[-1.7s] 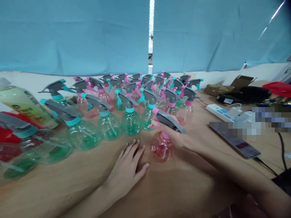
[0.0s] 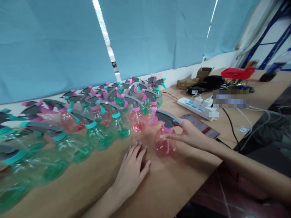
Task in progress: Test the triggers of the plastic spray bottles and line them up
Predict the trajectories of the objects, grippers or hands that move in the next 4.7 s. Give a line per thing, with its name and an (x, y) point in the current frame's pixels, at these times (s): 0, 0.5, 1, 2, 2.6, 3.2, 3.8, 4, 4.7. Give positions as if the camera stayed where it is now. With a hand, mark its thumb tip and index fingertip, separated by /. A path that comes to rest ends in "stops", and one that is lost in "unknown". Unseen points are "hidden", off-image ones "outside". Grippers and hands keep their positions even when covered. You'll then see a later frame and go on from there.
pink spray bottle: (166, 136) (167, 118) (168, 105) (171, 109) stops
green spray bottle: outside outside outside outside outside outside hidden outside (119, 160)
left hand: (148, 160)/(147, 148) (167, 147)/(166, 137) (173, 139)/(172, 130) (118, 190)/(118, 173) outside outside outside outside/(49, 198) (127, 173)/(117, 150)

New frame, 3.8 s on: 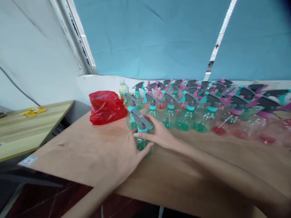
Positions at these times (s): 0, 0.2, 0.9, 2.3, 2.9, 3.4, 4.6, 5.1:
green spray bottle: (144, 136) (173, 138) (223, 135) (233, 126) stops
left hand: (150, 143)/(141, 129) (181, 148)/(168, 129) (217, 150)/(206, 129) (200, 151)/(199, 139) unknown
right hand: (137, 136)/(139, 117) (160, 130)/(158, 116) (217, 117)/(211, 117) (223, 113)/(218, 119) (220, 117)/(214, 115) stops

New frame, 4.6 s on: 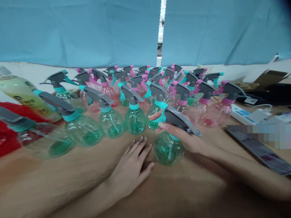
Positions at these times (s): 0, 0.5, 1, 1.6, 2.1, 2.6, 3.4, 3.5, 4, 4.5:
right hand: (160, 125)/(156, 121) (161, 125)/(156, 120) (161, 123)/(159, 126) (161, 124)/(160, 128) (162, 126)/(156, 120) (162, 125)/(157, 121) (162, 126)/(157, 122) (161, 126)/(157, 122) (161, 125)/(162, 127) (163, 123)/(168, 132)

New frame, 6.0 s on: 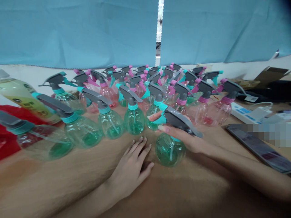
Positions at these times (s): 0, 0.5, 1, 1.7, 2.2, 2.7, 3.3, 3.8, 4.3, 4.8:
right hand: (160, 128)/(155, 122) (159, 133)/(150, 115) (159, 132)/(152, 122) (159, 126)/(162, 132) (159, 130)/(154, 124) (159, 130)/(153, 119) (159, 130)/(153, 119) (159, 130)/(153, 121) (160, 129)/(153, 120) (160, 128)/(158, 126)

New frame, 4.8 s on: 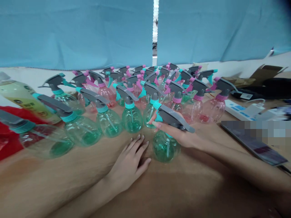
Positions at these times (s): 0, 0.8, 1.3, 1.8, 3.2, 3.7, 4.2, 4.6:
green spray bottle: (167, 140) (167, 139) (165, 141) (124, 166) hidden outside outside outside
green spray bottle: (43, 137) (43, 137) (43, 137) (43, 137) (40, 146) (44, 161) (50, 180) (96, 178)
left hand: (149, 159)/(149, 144) (149, 159)/(148, 143) (148, 159)/(148, 139) (137, 180)/(124, 149) unknown
right hand: (154, 125)/(153, 123) (153, 125)/(150, 117) (153, 123)/(150, 116) (97, 153)/(102, 138) (2, 124)/(12, 109) unknown

